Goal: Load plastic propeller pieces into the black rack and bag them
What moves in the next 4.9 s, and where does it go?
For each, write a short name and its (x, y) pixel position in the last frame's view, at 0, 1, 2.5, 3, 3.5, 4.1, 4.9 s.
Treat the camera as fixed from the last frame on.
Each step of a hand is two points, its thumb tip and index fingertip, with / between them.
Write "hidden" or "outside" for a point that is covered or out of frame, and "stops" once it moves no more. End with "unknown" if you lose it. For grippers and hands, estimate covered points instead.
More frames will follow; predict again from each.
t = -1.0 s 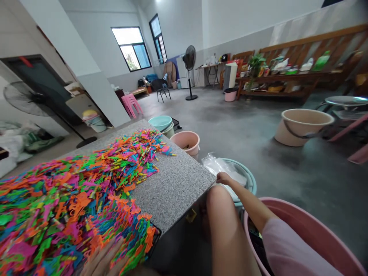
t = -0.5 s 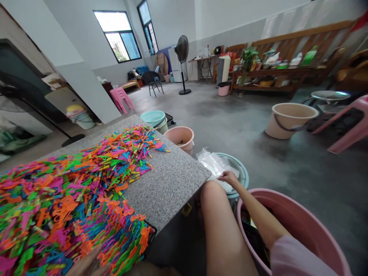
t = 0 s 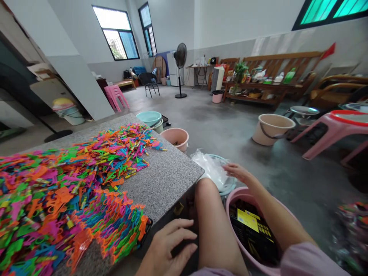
clear plastic bag: (208, 166) (110, 156) (130, 199) (144, 201) (158, 203) (171, 202) (187, 213)
black rack full of colorful propeller pieces: (112, 222) (112, 222) outside outside outside (175, 272) (184, 259)
left hand: (193, 245)/(198, 240) (78, 195)/(80, 196) unknown

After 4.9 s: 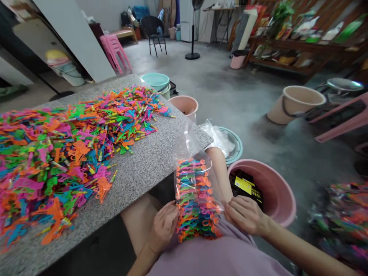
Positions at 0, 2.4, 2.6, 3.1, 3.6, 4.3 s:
clear plastic bag: (194, 172) outside hidden hidden hidden hidden
black rack full of colorful propeller pieces: (195, 201) outside hidden hidden hidden hidden
black slotted rack: hidden hidden hidden hidden (271, 179) (150, 171)
left hand: (176, 214)/(182, 210) (355, 265)/(328, 238) (266, 208)/(251, 197) (210, 201)/(204, 194) (184, 204)/(184, 202) (149, 179)/(145, 168)
right hand: (224, 207)/(224, 213) outside unknown

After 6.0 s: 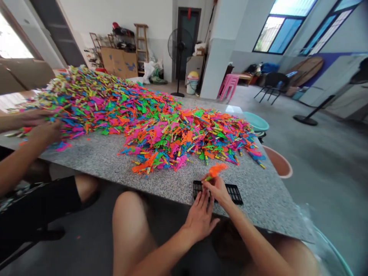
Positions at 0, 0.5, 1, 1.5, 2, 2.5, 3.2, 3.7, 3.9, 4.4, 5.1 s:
orange propeller piece: (215, 172) (206, 192) (199, 188) (198, 189) (195, 189) (196, 188) (195, 185) (199, 185) (199, 185) (199, 185) hidden
blue and orange propeller pieces: hidden hidden hidden (215, 158) (223, 169) (216, 175) (199, 176) (201, 181) (201, 181) (201, 181) hidden
left hand: (220, 221)/(214, 198) (219, 224)/(219, 207) (199, 214)/(198, 203) (198, 199)/(198, 196) (196, 200)/(195, 196) (197, 199)/(196, 195) (196, 199)/(195, 195) (188, 194)/(181, 183) (188, 192)/(182, 177) (162, 141)/(157, 130) unknown
right hand: (202, 180)/(202, 181) (197, 198)/(198, 198) (215, 191)/(214, 182) (209, 166)/(211, 164) (218, 177)/(217, 175) (201, 181)/(202, 180) (193, 184)/(189, 177) (228, 166)/(224, 166) (206, 176)/(202, 173) (218, 178)/(214, 173) (197, 169)/(198, 163)

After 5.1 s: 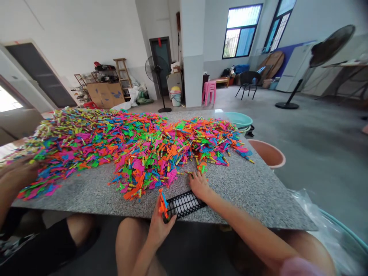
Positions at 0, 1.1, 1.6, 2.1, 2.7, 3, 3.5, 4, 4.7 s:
black slotted rack: hidden (187, 202) (189, 193) (191, 198) (191, 200) (193, 199) (194, 200) (191, 202) (192, 197)
green and blue propeller pieces: (200, 169) (209, 189) (175, 201) (172, 204) (170, 207) (171, 207) hidden hidden hidden
orange and green propeller pieces: hidden (200, 170) (200, 170) (200, 170) (196, 170) (176, 189) (171, 197) (169, 192) (170, 198)
pink propeller pieces: hidden hidden hidden hidden hidden hidden hidden (169, 170) (189, 195)
right hand: (188, 179)/(189, 173) (203, 201)/(202, 201) (177, 211)/(176, 207) (183, 200)/(179, 196) (193, 178)/(190, 175) (169, 199)/(170, 193) (171, 198)/(168, 191) (171, 172)/(168, 170) (183, 206)/(182, 205)

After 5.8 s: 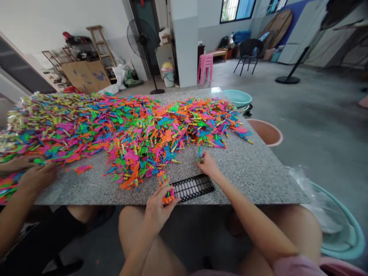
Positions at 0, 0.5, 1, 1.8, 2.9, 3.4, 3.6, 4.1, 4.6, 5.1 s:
green and blue propeller pieces: (200, 154) (182, 168) (170, 181) (173, 184) (170, 181) hidden hidden hidden hidden hidden
blue and green propeller pieces: hidden hidden hidden (169, 156) (181, 186) (176, 187) (177, 190) (173, 187) hidden hidden
orange propeller pieces: hidden hidden hidden hidden hidden hidden (167, 137) (185, 167) (173, 176) (170, 181)
left hand: (177, 197)/(175, 190) (176, 197)/(174, 190) (174, 195)/(175, 188) (176, 194)/(177, 187) (174, 195)/(177, 180) (178, 194)/(181, 184) stops
right hand: (196, 165)/(198, 158) (177, 181)/(177, 177) (169, 184)/(166, 180) (178, 163)/(174, 161) (180, 198)/(180, 194) (181, 172)/(177, 165) (177, 138)/(171, 134) (179, 178)/(179, 174) (173, 181)/(171, 179) (169, 181)/(168, 179)

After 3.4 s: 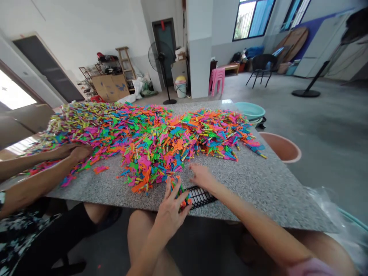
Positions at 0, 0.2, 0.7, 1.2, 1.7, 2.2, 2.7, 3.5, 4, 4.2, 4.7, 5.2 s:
orange propeller pieces: hidden (178, 146) (194, 177) (182, 185) (179, 189) (178, 190) (178, 189) hidden hidden hidden hidden hidden
pink and blue propeller pieces: hidden hidden hidden hidden hidden (227, 152) (245, 168) (198, 188) (183, 199) (183, 196) hidden hidden
left hand: (187, 203)/(190, 193) (186, 202)/(190, 193) (183, 204)/(187, 195) (183, 204)/(187, 195) (182, 202)/(187, 193) (178, 201)/(182, 193) (179, 201)/(182, 195) (180, 202)/(182, 194) (186, 204)/(187, 193) stops
right hand: (190, 181)/(186, 173) (188, 147)/(182, 143) (188, 187)/(187, 183) (182, 190)/(180, 187) (177, 189)/(177, 187) (223, 157)/(219, 153) (244, 167)/(244, 164) (190, 205)/(189, 201) (184, 207)/(180, 200) (215, 165)/(214, 161) unknown

